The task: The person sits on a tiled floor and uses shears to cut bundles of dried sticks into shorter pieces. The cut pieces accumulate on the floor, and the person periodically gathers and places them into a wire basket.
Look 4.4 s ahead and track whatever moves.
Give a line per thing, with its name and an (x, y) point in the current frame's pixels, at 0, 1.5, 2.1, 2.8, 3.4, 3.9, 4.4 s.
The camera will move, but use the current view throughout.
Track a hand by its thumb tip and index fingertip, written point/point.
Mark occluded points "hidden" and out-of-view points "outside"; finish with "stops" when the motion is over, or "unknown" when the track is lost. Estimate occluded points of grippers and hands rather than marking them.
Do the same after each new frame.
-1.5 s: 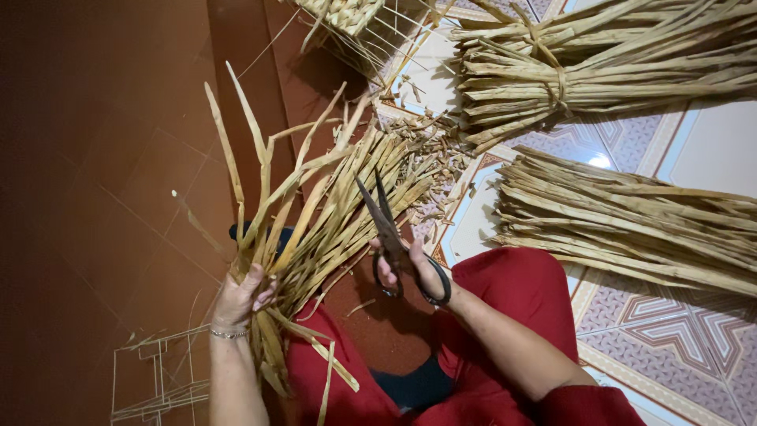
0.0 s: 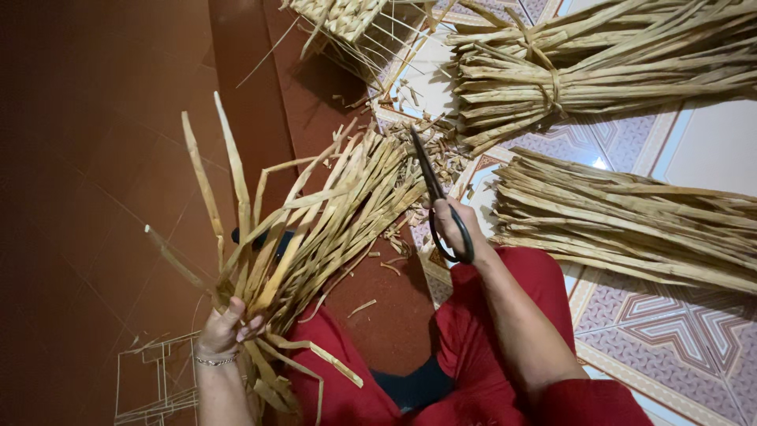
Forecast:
black-handled metal shears: (439, 204) (423, 236) (428, 233) (411, 232) (411, 229) (439, 225) (436, 227)
small bunch of dried stalks: (242, 284) (260, 281) (277, 283) (266, 257) (399, 263) (455, 252) (668, 231)
left hand: (235, 300)/(258, 287) (249, 303)/(268, 294) (265, 306)/(279, 309) (293, 267)/(286, 263) (400, 278)/(388, 246) (372, 322)/(369, 279) (478, 226)/(478, 207)
right hand: (437, 202)/(424, 210) (436, 225)/(406, 243) (440, 210)/(407, 235) (418, 246)/(422, 226) (391, 265)/(385, 238) (476, 219)/(464, 222) outside

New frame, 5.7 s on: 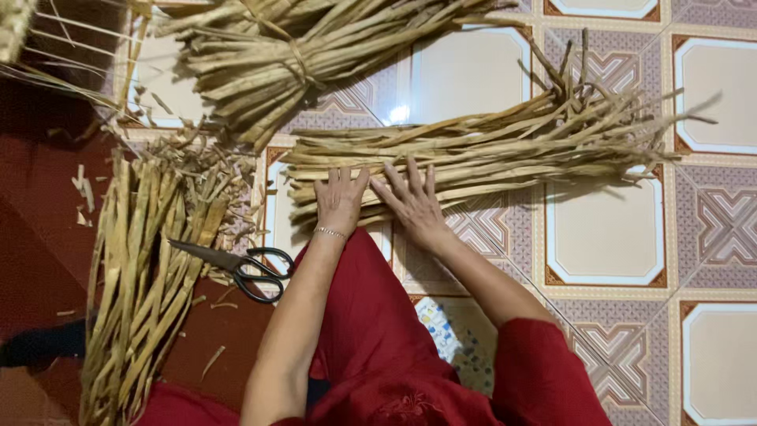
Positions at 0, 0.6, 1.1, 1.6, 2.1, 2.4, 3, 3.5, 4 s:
black-handled metal shears: (237, 265) (237, 270) (220, 285) (220, 285) (220, 285) (220, 285) (220, 285) (234, 281) (235, 278)
large untied bundle of dried stalks: (473, 156) (462, 131) (433, 141) (433, 158) (435, 158) (429, 138) (402, 167) stops
handful of flat dried stalks: hidden hidden hidden hidden hidden hidden (138, 331) (160, 326) (145, 334)
left hand: (354, 191)/(366, 168) (275, 267)/(266, 248) (233, 334)/(218, 318) (228, 333)/(214, 321) (231, 332)/(218, 318) (231, 332)/(218, 319) (184, 338)/(162, 330) (195, 312)/(168, 308) (162, 312)/(158, 308)
right hand: (420, 201)/(377, 177) (419, 150)/(384, 129) (391, 180)/(350, 128) (380, 196)/(353, 124) (389, 226)/(347, 160) (379, 180)/(339, 140) (359, 162)/(330, 120) (262, 292)/(254, 273) (240, 287)/(245, 270)

